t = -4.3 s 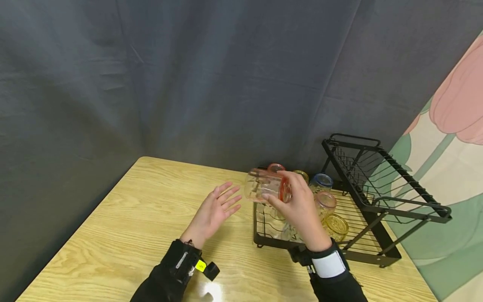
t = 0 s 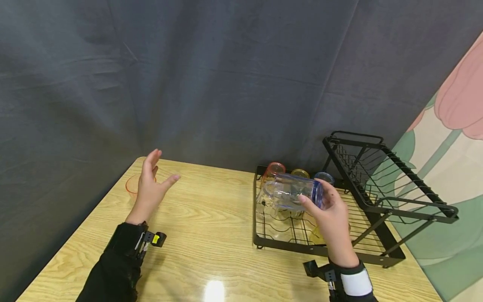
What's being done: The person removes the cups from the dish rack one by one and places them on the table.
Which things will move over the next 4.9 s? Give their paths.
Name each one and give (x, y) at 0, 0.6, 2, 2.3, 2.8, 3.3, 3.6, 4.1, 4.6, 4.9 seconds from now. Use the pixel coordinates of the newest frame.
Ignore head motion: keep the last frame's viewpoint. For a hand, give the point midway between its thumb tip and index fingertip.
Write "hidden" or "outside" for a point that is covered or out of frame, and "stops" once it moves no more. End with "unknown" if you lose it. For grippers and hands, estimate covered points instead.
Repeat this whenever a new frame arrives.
blue translucent cup: (294, 193) (272, 185) (248, 192) (235, 189) (200, 180) (186, 184) (182, 187) (180, 190) stops
left hand: (173, 163) (228, 177) (251, 193) (238, 191) (207, 177) (190, 179) (186, 181) (183, 183) (181, 188) (181, 191)
right hand: (313, 187) (292, 183) (265, 193) (281, 191) (320, 193) (327, 203) (329, 212) (327, 226) stops

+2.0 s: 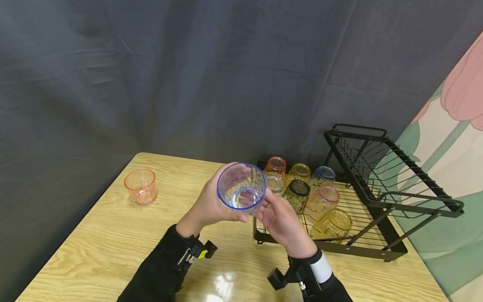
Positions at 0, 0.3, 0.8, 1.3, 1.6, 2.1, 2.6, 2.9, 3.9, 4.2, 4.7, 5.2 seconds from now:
blue translucent cup: (243, 190) (229, 187) (197, 177) (183, 181) (180, 183) (178, 187) (176, 188) stops
yellow translucent cup: (332, 226) (332, 226) (332, 226) (332, 226) (332, 226) (323, 226) (320, 229) (321, 230) (311, 208) (303, 204) hidden (261, 200)
left hand: (249, 190) (236, 187) (205, 174) (189, 175) (185, 178) (182, 180) (180, 185) (180, 187) (191, 164) (204, 164) (238, 175) (261, 188)
right hand: (264, 189) (281, 187) (320, 189) (328, 199) (330, 207) (328, 222) (328, 227) (327, 225) (323, 196) (319, 190) (302, 189) (287, 187)

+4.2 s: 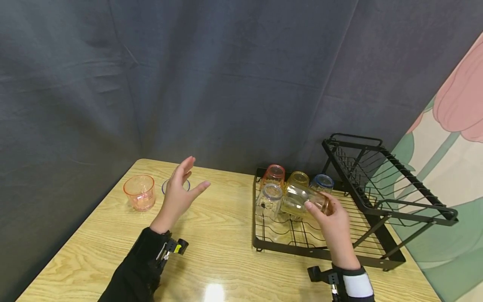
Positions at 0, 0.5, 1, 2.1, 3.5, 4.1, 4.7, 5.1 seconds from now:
yellow translucent cup: (306, 201) (283, 193) (268, 199) (255, 201) (233, 194) (224, 201) (222, 203) (220, 201)
left hand: (205, 170) (239, 181) (262, 193) (262, 196) (239, 188) (230, 198) (226, 200) (224, 199)
right hand: (318, 197) (301, 195) (286, 193) (275, 195) (271, 186) (268, 196) stops

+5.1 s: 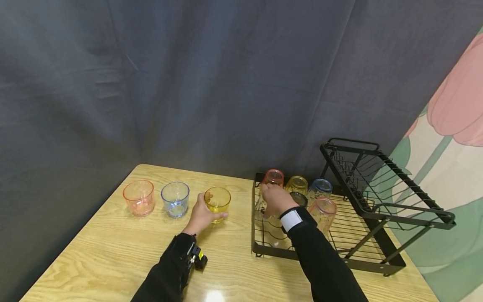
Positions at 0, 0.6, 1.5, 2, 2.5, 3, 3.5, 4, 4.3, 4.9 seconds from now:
clear colorless cup: (265, 203) (265, 203) (270, 194) (267, 180) (256, 187) (249, 196) (248, 196) (244, 199) (240, 200) (233, 209)
left hand: (223, 203) (220, 203) (228, 181) (241, 177) (251, 181) (255, 195) (256, 196) (254, 198) (251, 201) (242, 209)
right hand: (268, 203) (268, 202) (276, 190) (279, 178) (272, 183) (262, 187) (263, 189) (263, 196) stops

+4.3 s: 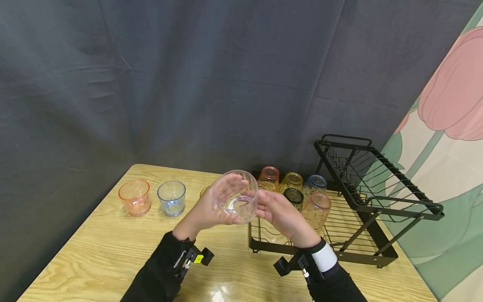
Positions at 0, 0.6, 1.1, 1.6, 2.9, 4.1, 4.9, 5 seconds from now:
clear colorless cup: (236, 197) (228, 206) (221, 215) (214, 226) (213, 230) (216, 233) stops
dark smoky gray cup: (292, 200) (292, 200) (289, 203) (287, 204) (286, 205) (288, 202) (287, 184) (287, 183)
left hand: (247, 198) (238, 206) (229, 213) (224, 225) (220, 232) (212, 212) (223, 188) (225, 186)
right hand: (256, 193) (258, 193) (270, 190) (288, 190) (288, 196) (293, 194) (296, 175) (296, 174)

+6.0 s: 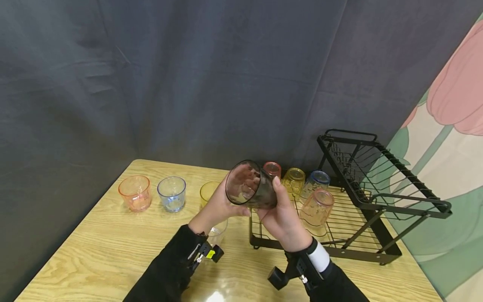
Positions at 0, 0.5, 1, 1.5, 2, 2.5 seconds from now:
dark smoky gray cup: (251, 186) (245, 192) (242, 196) (236, 200) (210, 196) (184, 198)
left hand: (254, 185) (251, 191) (250, 192) (246, 198) (219, 194) (192, 193)
right hand: (273, 177) (264, 184) (256, 189) (253, 195) (267, 186) (292, 178)

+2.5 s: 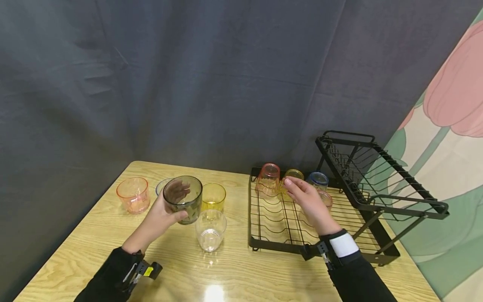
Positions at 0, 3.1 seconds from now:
dark smoky gray cup: (183, 200) (169, 220)
pale pink translucent cup: (321, 204) (310, 206)
left hand: (191, 195) (172, 203)
right hand: (291, 179) (315, 203)

